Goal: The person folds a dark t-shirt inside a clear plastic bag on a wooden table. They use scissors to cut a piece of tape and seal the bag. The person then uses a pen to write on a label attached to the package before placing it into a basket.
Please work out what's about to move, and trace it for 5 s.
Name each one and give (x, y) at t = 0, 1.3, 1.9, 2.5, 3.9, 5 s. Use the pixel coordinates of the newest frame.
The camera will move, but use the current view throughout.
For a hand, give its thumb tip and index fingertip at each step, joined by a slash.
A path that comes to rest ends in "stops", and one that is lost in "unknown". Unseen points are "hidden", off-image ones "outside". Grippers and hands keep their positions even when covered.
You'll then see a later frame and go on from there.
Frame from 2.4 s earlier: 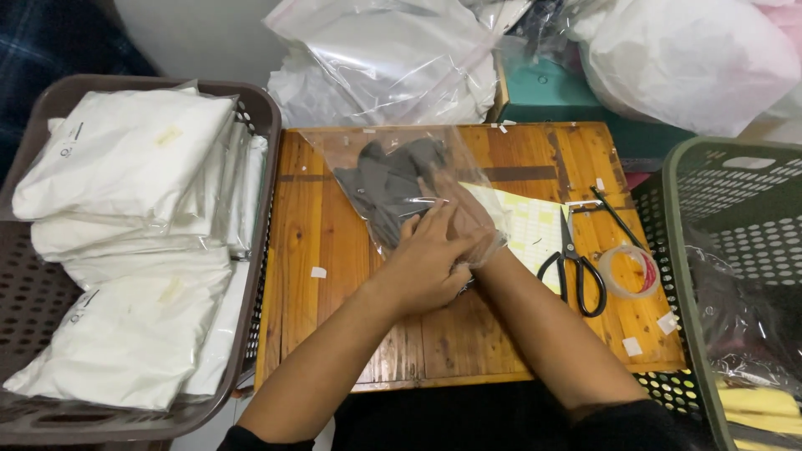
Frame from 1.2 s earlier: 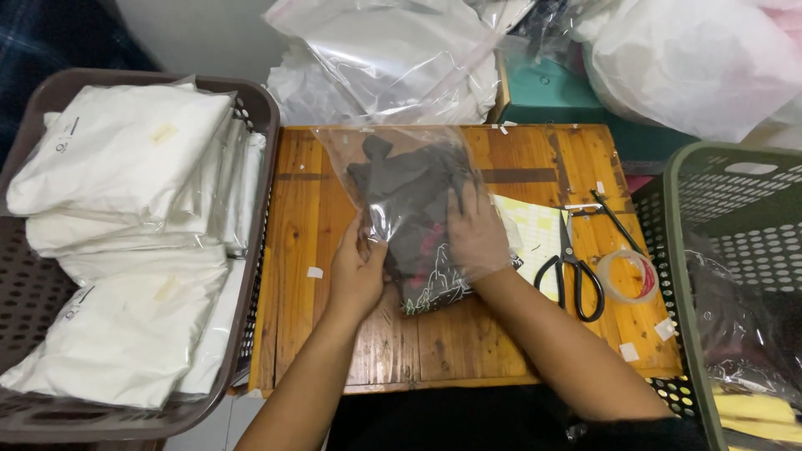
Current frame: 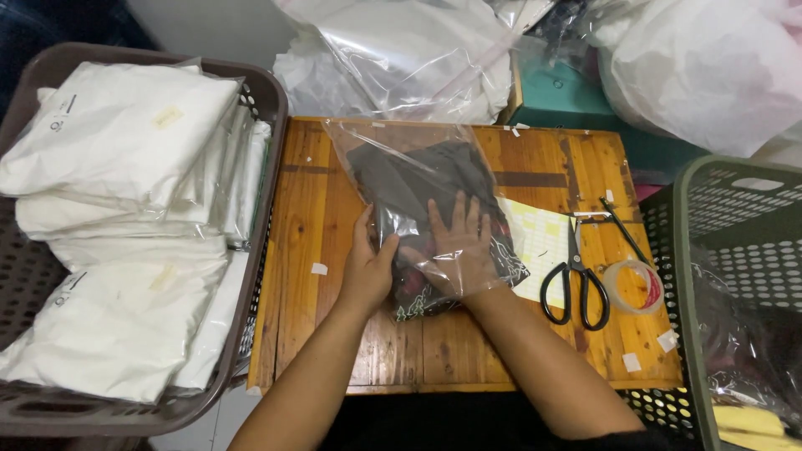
dark printed t-shirt: (432, 225) (412, 230) (406, 231) (396, 210) (402, 204) (405, 197)
clear plastic bag: (424, 210) (411, 219) (406, 221) (397, 214) (405, 220) (406, 210)
left hand: (397, 234)/(371, 204) (443, 329)/(436, 335) (447, 333)/(438, 326) (449, 333)/(427, 291) (443, 336)/(438, 330) (452, 334)/(434, 278)
right hand: (403, 255)/(432, 206) (441, 315)/(418, 267) (443, 293)/(409, 260) (415, 276)/(390, 235) (405, 256)/(417, 215) (399, 196)/(426, 168)

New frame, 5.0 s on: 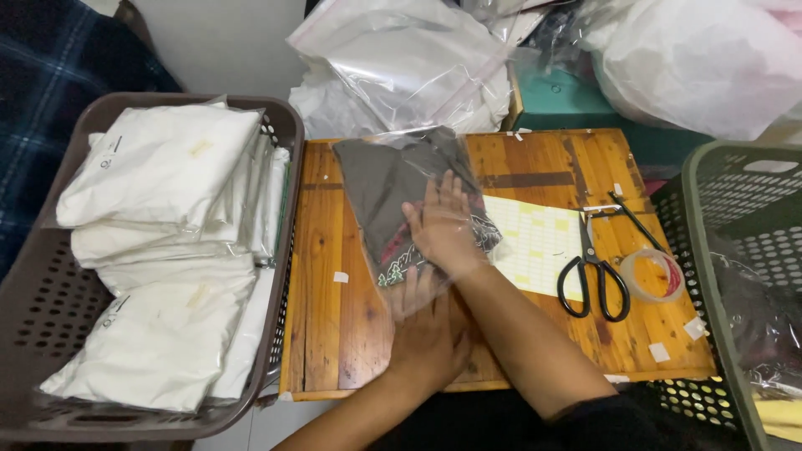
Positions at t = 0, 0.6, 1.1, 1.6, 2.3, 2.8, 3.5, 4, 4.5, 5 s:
dark printed t-shirt: (414, 203) (411, 207) (410, 204) (415, 201) (423, 207) (423, 207) (424, 211) (419, 213) (419, 217) (431, 222)
clear plastic bag: (416, 215) (413, 213) (410, 210) (417, 216) (427, 221) (428, 225) (423, 226) (419, 224) (419, 225) (432, 234)
left hand: (469, 330)/(447, 277) (479, 327)/(452, 272) (475, 324)/(452, 274) (474, 325)/(452, 275) (401, 324)/(426, 299) (414, 336)/(414, 332) (358, 282)/(361, 286) (361, 274)/(353, 275) (368, 277)/(349, 266) (366, 283)/(355, 252)
right hand: (408, 203)/(432, 176) (408, 169)/(439, 147) (407, 156)/(443, 141) (401, 205)/(417, 175) (477, 296)/(459, 279) (482, 363)/(467, 344) (511, 272)/(510, 272) (495, 246)/(499, 237) (476, 242)/(485, 210) (511, 258)/(510, 244)

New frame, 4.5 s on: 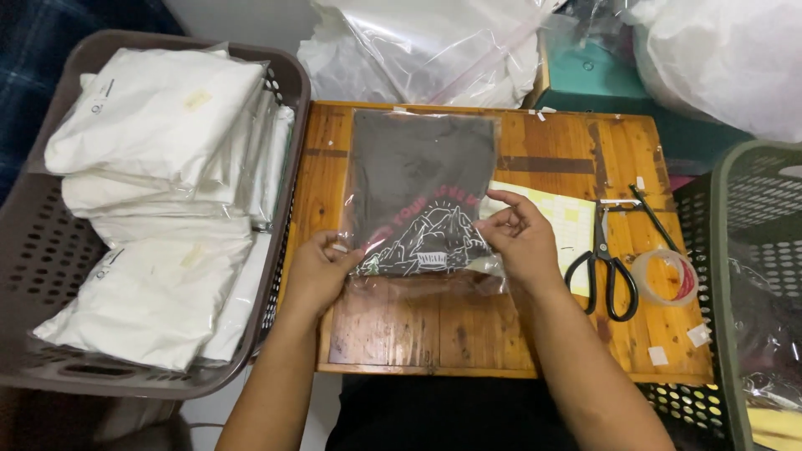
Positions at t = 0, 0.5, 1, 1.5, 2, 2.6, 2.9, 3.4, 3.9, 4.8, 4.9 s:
dark printed t-shirt: (421, 194) (434, 200) (431, 196) (438, 189) (477, 210) (463, 283) (462, 269) (464, 268) (455, 276) (459, 266) (459, 267)
clear plastic bag: (421, 203) (434, 213) (433, 209) (441, 189) (483, 194) (465, 268) (462, 254) stops
left hand: (362, 253)/(344, 239) (360, 259)/(351, 226) (356, 255)/(365, 232) (363, 206)/(372, 203) (383, 174)/(394, 172) (423, 221)/(388, 182) (471, 277)/(447, 225) (468, 270)/(445, 221) (394, 174)/(381, 161) (389, 174)/(396, 164) (391, 178)/(395, 164)
right hand: (479, 226)/(493, 193) (515, 245)/(516, 231) (512, 261)/(500, 238) (524, 223)/(511, 224) (603, 209)/(581, 223) (537, 213)/(549, 193) (465, 263)/(475, 220) (476, 241)/(493, 200) (521, 180)/(530, 168) (526, 187)/(530, 174) (529, 189)/(533, 175)

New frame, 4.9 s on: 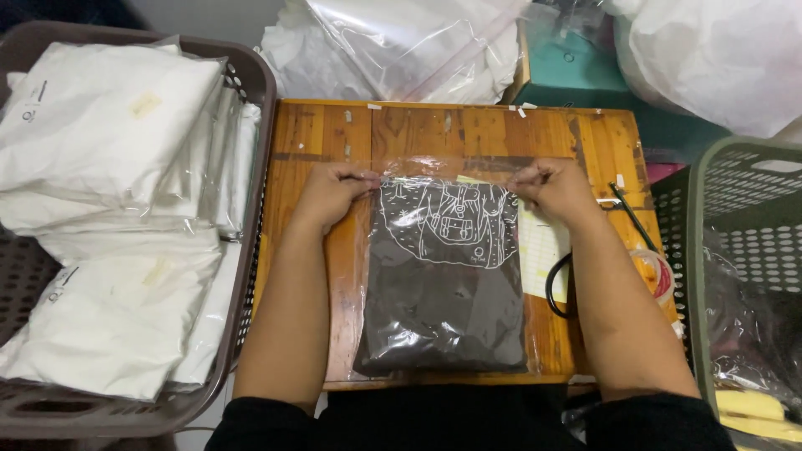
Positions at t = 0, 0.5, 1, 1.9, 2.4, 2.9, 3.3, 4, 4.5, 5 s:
dark printed t-shirt: (444, 276) (444, 276) (445, 277) (448, 283) (447, 283) (450, 286) (449, 287) (451, 287) (500, 163) (424, 206)
clear plastic bag: (444, 268) (445, 275) (445, 277) (447, 283) (447, 283) (448, 285) (447, 286) (449, 286) (488, 161) (421, 205)
left hand: (371, 186)/(374, 171) (374, 194)/(379, 181) (364, 200)/(378, 188) (370, 216)/(373, 193) (366, 211)/(376, 206) (419, 221)/(383, 202) (395, 226)/(374, 214) (364, 231)/(348, 193) (330, 151)/(299, 155) (336, 265)/(343, 250)
right hand: (513, 193)/(516, 179) (521, 194)/(523, 185) (543, 186)/(523, 189) (516, 211)/(519, 180) (514, 211)/(514, 201) (475, 221)/(506, 219) (511, 222)/(525, 211) (517, 220)/(524, 183) (648, 170)/(649, 127) (500, 263)/(500, 241)

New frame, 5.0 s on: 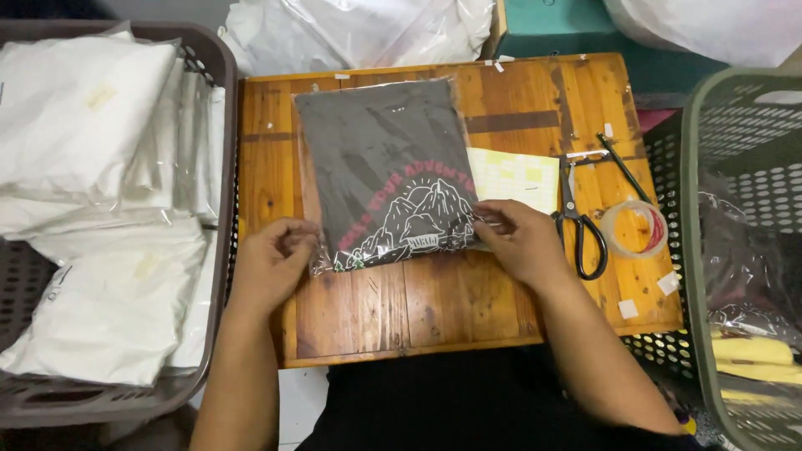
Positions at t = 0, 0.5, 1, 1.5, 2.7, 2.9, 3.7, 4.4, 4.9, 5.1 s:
roll of masking tape: (633, 229) (633, 229) (633, 229) (649, 227) (379, 108) (394, 101) (486, 122) (485, 130) (465, 159) (458, 164)
left hand: (310, 244)/(316, 228) (409, 189)/(386, 148) (414, 190)/(390, 150) (404, 189)/(382, 144) (438, 158)/(334, 44) (389, 116)/(338, 73) (452, 152)/(437, 114) (435, 155)/(461, 131) (416, 169)/(414, 175) (402, 165)/(403, 172)
right hand: (477, 228)/(476, 206) (396, 216)/(407, 168) (398, 219)/(407, 171) (547, 211)/(569, 188) (441, 161)/(422, 106) (474, 121)/(464, 67) (553, 124)/(518, 81) (532, 80)/(490, 65) (478, 105)/(445, 108) (464, 110)/(435, 116)

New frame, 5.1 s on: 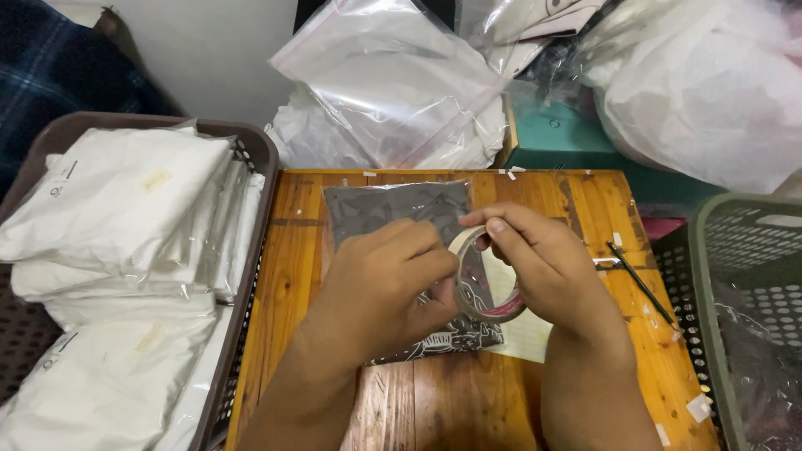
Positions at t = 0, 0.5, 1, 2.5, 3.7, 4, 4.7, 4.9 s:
roll of masking tape: (490, 274) (471, 274) (477, 258) (460, 265) (484, 264) (476, 274) (482, 282) (483, 285)
left hand: (437, 271)/(438, 279) (437, 276)/(432, 269) (450, 250)/(462, 224) (441, 252)/(454, 231) (503, 276)/(484, 227) (497, 272)/(481, 239) (504, 277)/(500, 237) (504, 283)/(512, 246)
right hand: (494, 223)/(465, 224) (446, 317)/(437, 245) (462, 302)/(453, 222) (449, 265)/(451, 228) (490, 211)/(490, 211) (496, 213)/(496, 211) (500, 211)/(497, 204) (511, 201)/(500, 191)

